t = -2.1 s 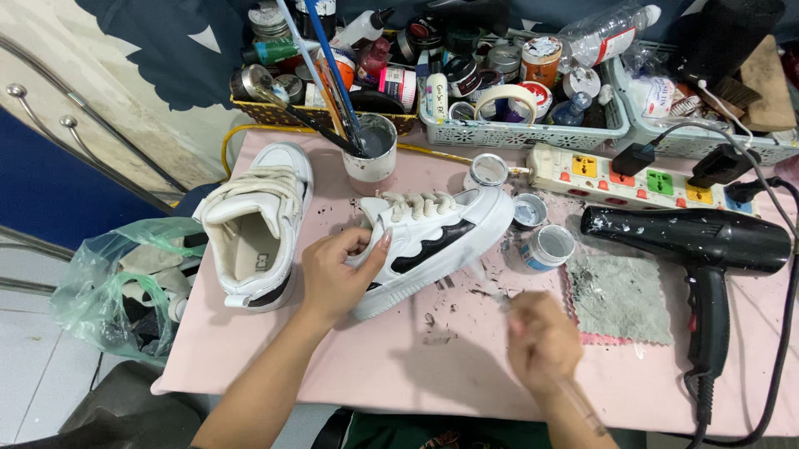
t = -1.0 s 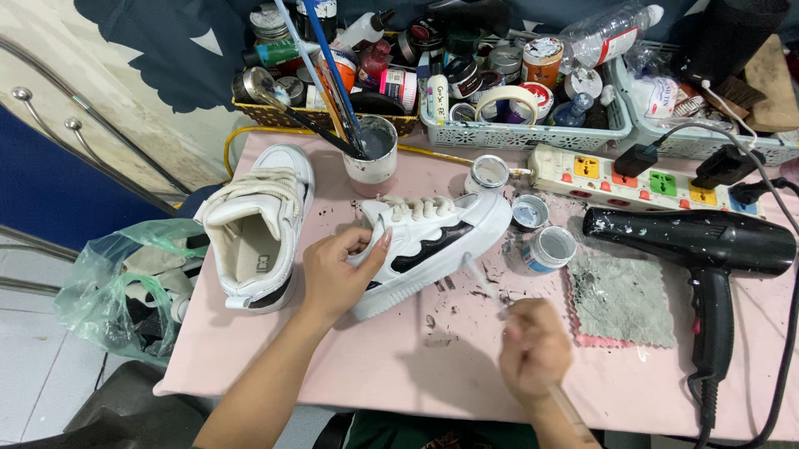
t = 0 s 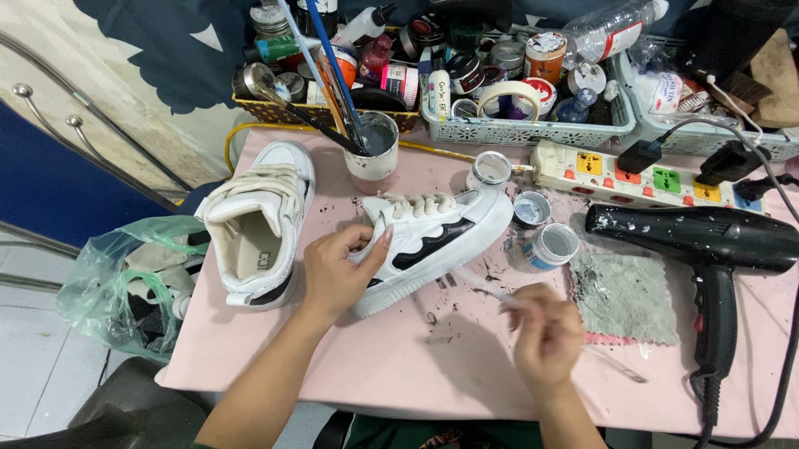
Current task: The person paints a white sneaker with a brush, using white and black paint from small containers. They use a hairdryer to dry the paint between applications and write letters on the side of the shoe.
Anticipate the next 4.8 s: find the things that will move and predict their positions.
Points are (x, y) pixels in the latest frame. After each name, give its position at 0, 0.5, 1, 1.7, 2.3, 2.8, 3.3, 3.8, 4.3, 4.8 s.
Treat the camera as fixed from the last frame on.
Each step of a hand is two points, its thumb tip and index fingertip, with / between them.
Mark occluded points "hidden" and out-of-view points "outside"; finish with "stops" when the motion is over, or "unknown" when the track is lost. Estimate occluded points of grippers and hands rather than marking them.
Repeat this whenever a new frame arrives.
white sneaker with black side panel: (428, 246) (431, 248) (433, 250) (437, 256) (439, 261) stops
thin clear-handled paintbrush: (549, 324) (550, 305) (562, 346) (578, 331) (630, 271) (625, 290) (628, 282) (631, 289) (597, 295) (576, 346)
left hand: (388, 238)/(377, 241) (389, 241)/(378, 242) (391, 244)/(378, 246) (391, 248)/(377, 248) (397, 253)/(383, 254) stops
right hand: (526, 296)/(525, 308) (536, 293)/(539, 302) (534, 314)/(552, 331) (570, 314)/(571, 326) (622, 253)/(621, 268) (608, 273)/(609, 285) (612, 266)/(613, 282) (613, 271)/(615, 285) (592, 279)/(590, 292) (557, 326)/(569, 334)

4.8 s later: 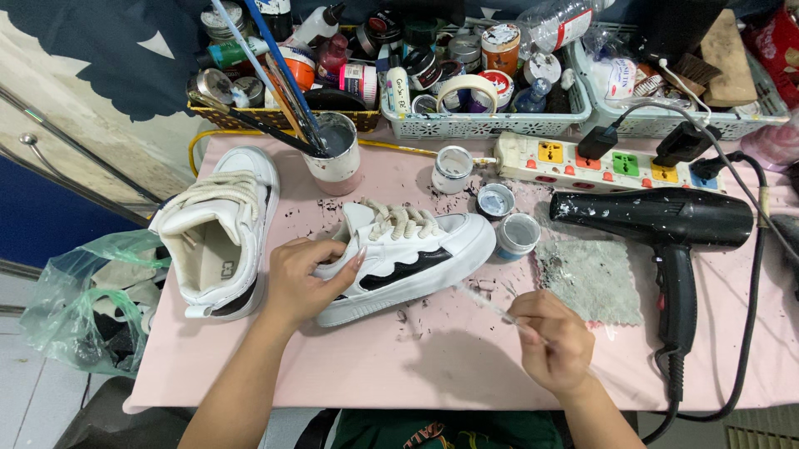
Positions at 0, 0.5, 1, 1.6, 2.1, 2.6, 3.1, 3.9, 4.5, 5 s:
white sneaker with black side panel: (404, 263) (405, 263) (406, 264) (406, 264) (405, 263) (403, 261) (401, 259) (381, 252) stops
thin clear-handled paintbrush: (539, 337) (572, 262) (597, 257) (603, 241) (615, 256) (579, 303) (594, 297) (570, 301) (583, 250) (532, 288)
left hand: (358, 260)/(347, 256) (358, 262)/(347, 257) (359, 262)/(345, 259) (361, 262)/(346, 259) (361, 260)/(347, 257) (355, 255)/(343, 250) (354, 253)/(341, 250) (335, 246)/(324, 241) stops
right hand: (520, 318)/(532, 325) (565, 245)/(563, 262) (590, 238)/(587, 255) (589, 223)/(587, 243) (610, 238)/(609, 249) (556, 289)/(567, 293) (581, 285)/(586, 284) (551, 291)/(556, 297) (569, 235)/(573, 250) (525, 275)/(528, 283)

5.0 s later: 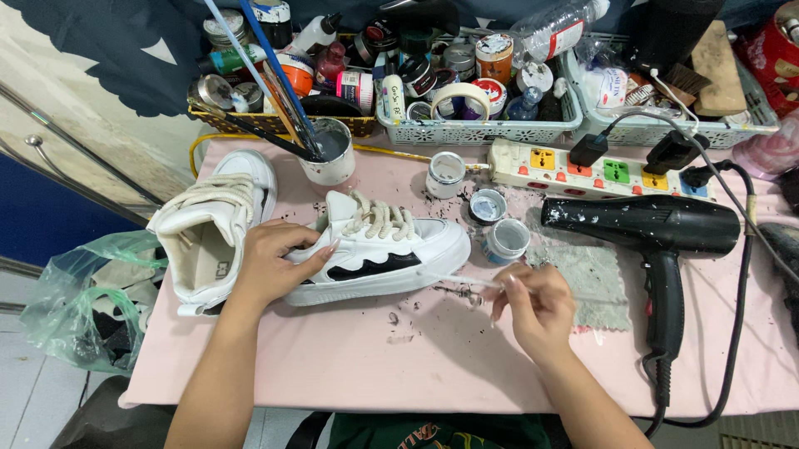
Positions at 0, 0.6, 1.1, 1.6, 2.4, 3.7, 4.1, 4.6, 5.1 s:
thin clear-handled paintbrush: (522, 289) (568, 273) (554, 286) (529, 312) (566, 306) (547, 316) (544, 327) (619, 289) (588, 297)
left hand: (332, 251)/(322, 242) (331, 251)/(321, 243) (330, 251)/(323, 243) (332, 250)/(323, 242) (331, 247)/(322, 240) (329, 240)/(321, 234) (343, 259)/(317, 244) (340, 251)/(331, 232) (341, 242)/(331, 228)
right hand: (515, 277)/(518, 285) (559, 264)/(562, 273) (544, 273)/(543, 289) (522, 305)/(523, 313) (555, 286)/(558, 293) (539, 287)/(545, 293) (530, 298)/(533, 306) (624, 268)/(623, 265) (583, 308)/(578, 289)

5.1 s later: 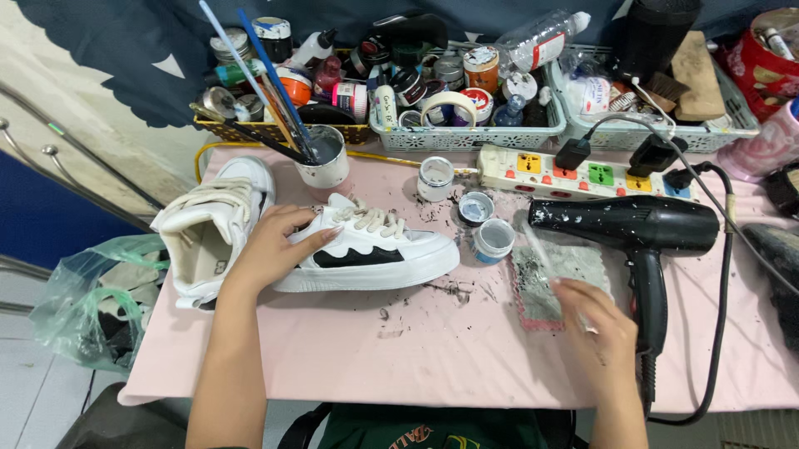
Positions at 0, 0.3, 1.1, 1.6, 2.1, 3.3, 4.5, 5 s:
white sneaker with black side panel: (362, 251) (364, 253) (358, 250) (356, 251) (355, 253) (356, 252) (353, 251) (342, 242)
thin clear-handled paintbrush: (558, 282) (535, 358) stops
black hairdryer: (635, 224) (635, 224) (617, 213) (579, 220) (590, 220) (612, 226) (547, 241) (491, 248)
right hand: (565, 302)/(559, 283) (611, 295)/(624, 270) (612, 302)/(632, 257) (593, 297)/(607, 260) (593, 298)/(607, 264) (614, 302)/(623, 273) (558, 310)/(576, 277) (504, 316)/(516, 289)

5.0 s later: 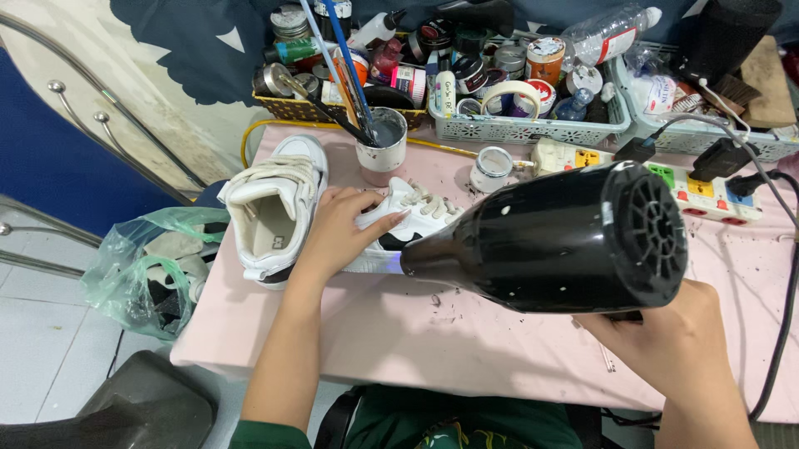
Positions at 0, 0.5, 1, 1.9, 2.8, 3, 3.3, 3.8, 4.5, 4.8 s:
white sneaker with black side panel: (406, 224) (402, 221) (412, 230) (409, 228) (421, 220) (425, 221) (428, 217) (433, 208) (434, 202) (437, 200)
black hairdryer: (564, 241) (548, 242) (637, 236) (589, 241) (626, 236) (639, 234) (652, 249) (644, 291) (663, 298) (677, 290)
left hand: (398, 222)/(382, 200) (398, 215)/(383, 192) (407, 241)/(383, 184) (390, 206)/(386, 187) (410, 238)/(383, 214) (417, 244)/(387, 216) (422, 249)/(393, 219) (424, 251)/(396, 226) (422, 253)/(396, 233) (422, 255)/(397, 236)
right hand: (579, 309)/(597, 283) (553, 303)/(577, 279) (635, 307)/(655, 283) (600, 311)/(622, 285) (621, 315)/(641, 288) (642, 316)/(661, 288) (646, 318)/(670, 287) (638, 336)/(672, 289) (652, 343)/(687, 305) (654, 327)/(689, 292)

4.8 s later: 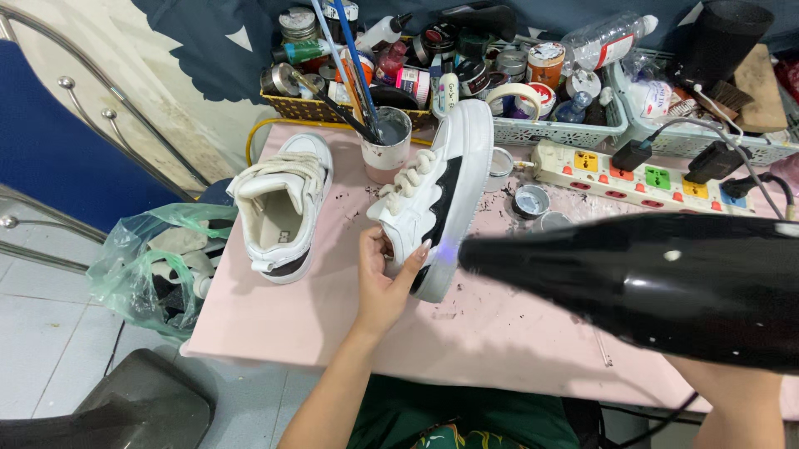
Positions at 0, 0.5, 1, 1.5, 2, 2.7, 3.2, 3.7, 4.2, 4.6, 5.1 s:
white sneaker with black side panel: (438, 198) (439, 203) (441, 205) (438, 203) (440, 209) (452, 220) (468, 235) stops
thin clear-handled paintbrush: (603, 349) (603, 349) (603, 349) (603, 349) (603, 349) (603, 349) (640, 291) (684, 277) (749, 220) (720, 206) (660, 200)
black hairdryer: (668, 287) (679, 263) (688, 251) (629, 294) (713, 193) (703, 244) stops
left hand: (423, 251)/(398, 233) (424, 256)/(400, 237) (423, 259)/(400, 239) (422, 257)/(400, 237) (423, 260)/(400, 238) (423, 258)/(401, 236) (440, 261)/(418, 235) (440, 246)/(420, 225) stops
right hand: (646, 323)/(680, 289) (650, 302)/(710, 267) (654, 280)/(717, 255) (624, 333)/(647, 293) (679, 264)/(716, 258) (685, 282)/(729, 278) (584, 309)/(605, 279) (642, 315)/(632, 289) (650, 271)/(667, 223) (630, 229)/(635, 237) (584, 222)/(596, 231)

